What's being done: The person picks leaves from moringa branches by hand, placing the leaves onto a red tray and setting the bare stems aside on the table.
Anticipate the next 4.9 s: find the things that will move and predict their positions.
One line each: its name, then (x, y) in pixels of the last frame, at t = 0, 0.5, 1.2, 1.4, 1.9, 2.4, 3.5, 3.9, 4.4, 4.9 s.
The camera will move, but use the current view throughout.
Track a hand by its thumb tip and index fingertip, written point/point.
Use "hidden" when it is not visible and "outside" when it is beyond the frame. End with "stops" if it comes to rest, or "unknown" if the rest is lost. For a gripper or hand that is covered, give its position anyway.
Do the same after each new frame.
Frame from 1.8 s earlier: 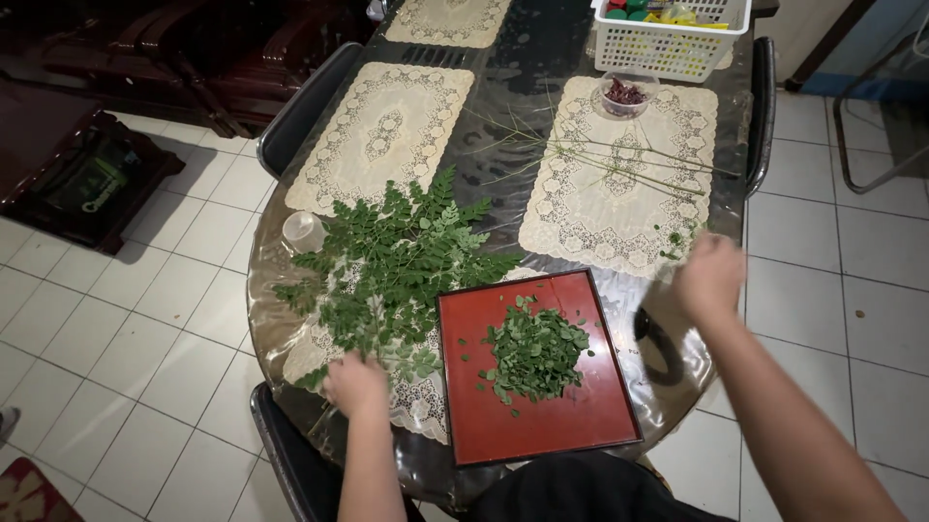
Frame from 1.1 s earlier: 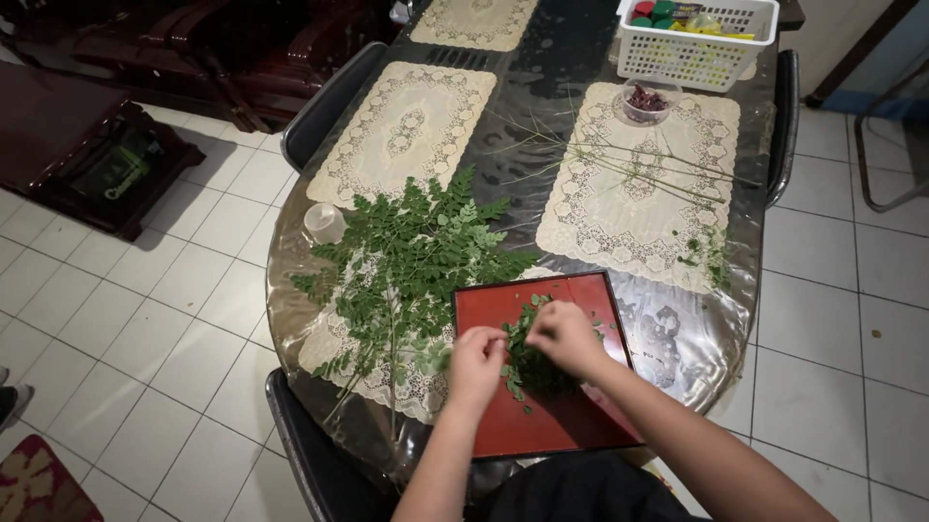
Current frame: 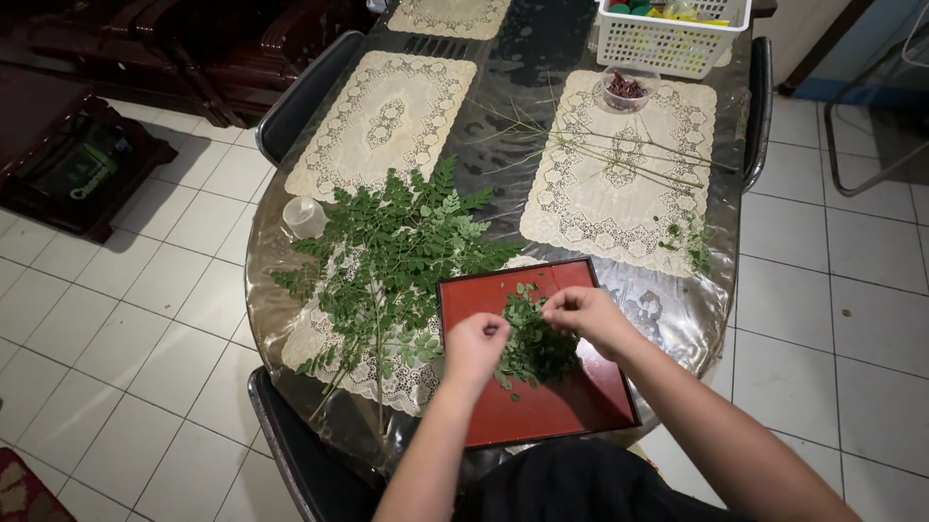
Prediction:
large leafy moringa branch: (395, 265) (395, 265) (395, 265) (403, 261) (433, 203) (525, 202) (394, 256) stops
tiny moringa sprig: (525, 316) (546, 322) hidden hidden hidden hidden hidden hidden hidden hidden
small moringa sprig: hidden hidden hidden hidden hidden hidden (547, 335) (533, 337) (539, 339) (505, 354)
left hand: (508, 326)/(505, 324) (535, 341)/(540, 334) (381, 331)/(378, 333) (380, 322)/(383, 319) (395, 300)/(430, 296) (500, 301)/(501, 288) (410, 318)/(371, 318) (534, 313)/(543, 319) (538, 341)/(535, 337) (511, 338)/(513, 348)
right hand: (545, 322)/(544, 316) (557, 308)/(558, 316) (504, 320)/(505, 307) (475, 338)/(470, 330) (459, 309)/(453, 293) (502, 307)/(492, 303) (550, 307)/(540, 315) (544, 314)/(525, 305) (549, 343)/(549, 338) (672, 268)/(673, 268)

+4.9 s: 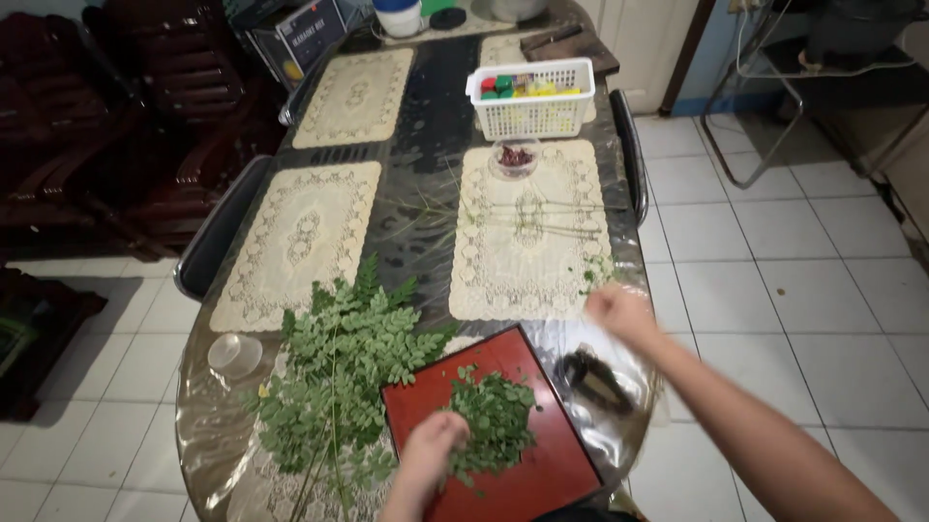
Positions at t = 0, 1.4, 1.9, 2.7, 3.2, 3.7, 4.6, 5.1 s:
small moringa sprig: (462, 438) (466, 410) (455, 407) (474, 414) (479, 398) (465, 403) stops
left hand: (464, 420)/(468, 429) (457, 419)/(454, 410) (448, 416)/(445, 413) (463, 405)/(459, 402) (468, 407)/(466, 400) (442, 416)/(441, 412) (464, 408)/(463, 380) (470, 402)/(467, 408)
right hand: (590, 307)/(592, 305) (483, 400)/(478, 392) (469, 390)/(462, 371) (525, 356)/(533, 348) (487, 392)/(482, 385) (496, 379)/(493, 373) (540, 335)/(540, 340) (581, 279)/(585, 282)

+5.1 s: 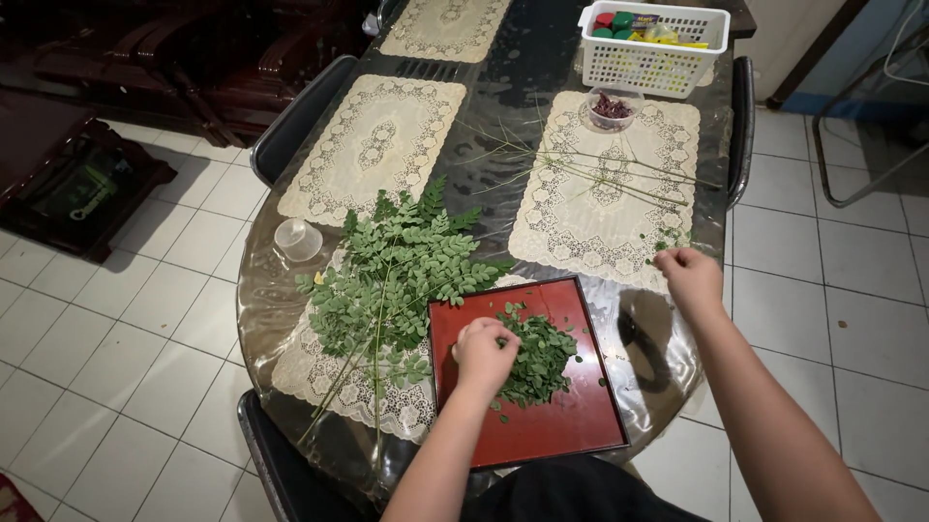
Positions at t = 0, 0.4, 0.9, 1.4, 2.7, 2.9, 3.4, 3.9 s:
large leafy moringa branch: (388, 278) (388, 278) (388, 278) (388, 278) (413, 249) (449, 228) (540, 260) (579, 268)
leafy moringa side stem: hidden hidden hidden hidden hidden hidden (540, 371) (561, 437)
left hand: (517, 342)/(512, 347) (519, 334)/(514, 336) (503, 330)/(500, 329) (502, 329)/(498, 330) (404, 294)/(406, 296) (438, 292)/(445, 295) (473, 300)/(484, 311) (481, 313)/(487, 329)
right hand: (660, 256)/(662, 261) (534, 330)/(533, 327) (525, 330)/(521, 328) (516, 334)/(516, 336) (509, 307)/(503, 296) (476, 309)/(458, 291) (495, 318)/(491, 340) (504, 353)/(501, 361)

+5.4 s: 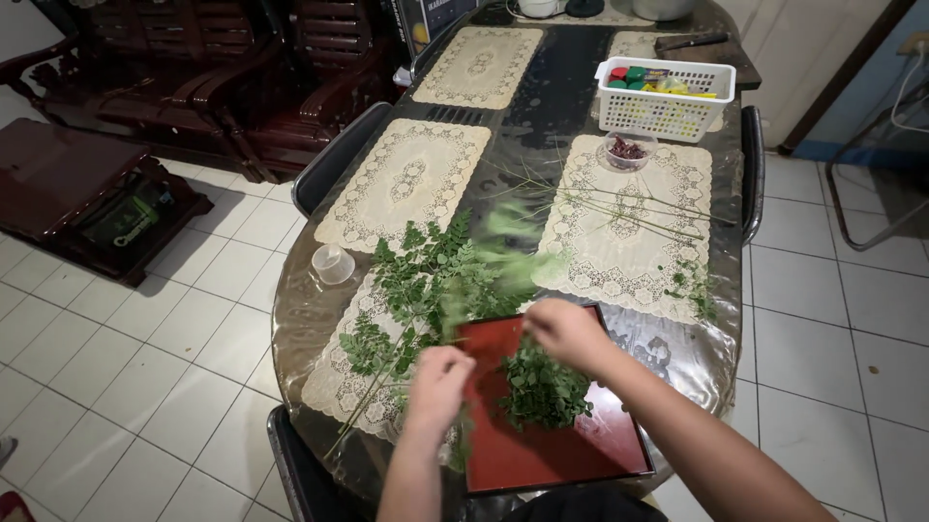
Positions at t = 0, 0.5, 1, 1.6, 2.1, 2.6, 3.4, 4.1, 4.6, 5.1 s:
large leafy moringa branch: (482, 297) (423, 298) stops
small moringa sprig: (531, 348) (549, 359) (550, 354) (546, 372) (543, 370) (535, 364) (553, 356) (534, 367) (543, 356) (535, 372)
leafy moringa side stem: (462, 428) (451, 408) (440, 390) stops
left hand: (468, 361)/(466, 366) (461, 355)/(420, 339) (556, 369)/(558, 370) (546, 387)/(545, 399) (527, 381)/(532, 393) (517, 374)/(521, 385) (559, 365)/(560, 358) (533, 360)/(533, 358) (537, 359)/(539, 362) (516, 358)/(518, 360)
right hand: (527, 328)/(531, 329) (560, 330)/(552, 333) (568, 332)/(558, 341) (553, 379)/(549, 367) (563, 370)/(563, 361) (558, 343)/(551, 337) (565, 357)/(570, 377) (654, 313)/(669, 271) (551, 365)/(546, 355) (551, 377)/(550, 370)

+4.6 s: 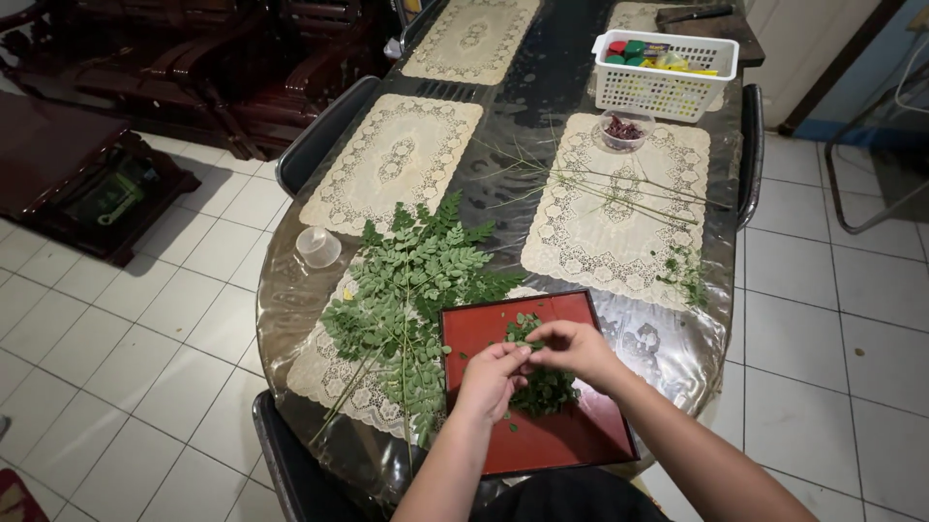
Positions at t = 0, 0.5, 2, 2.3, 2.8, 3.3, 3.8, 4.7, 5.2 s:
leafy moringa side stem: (421, 386) (421, 386) (504, 371) (509, 375) (392, 399) (404, 401) stops
small moringa sprig: hidden hidden hidden hidden (536, 339) (532, 343) (529, 363) (510, 363) (522, 367)
left hand: (522, 348)/(525, 351) (502, 347)/(503, 349) (488, 356)/(486, 356) (494, 362)/(495, 360) (475, 348)/(463, 327) (532, 359)/(532, 357) (534, 375)/(534, 381) (498, 373)/(501, 379) (518, 378)/(520, 359)
right hand: (536, 355)/(531, 344) (536, 366)/(536, 359) (504, 355)/(498, 318) (520, 361)/(519, 349) (550, 312)/(549, 318) (552, 335)/(544, 331) (539, 360)/(539, 352) (524, 358)/(514, 340) (649, 275)/(641, 288)

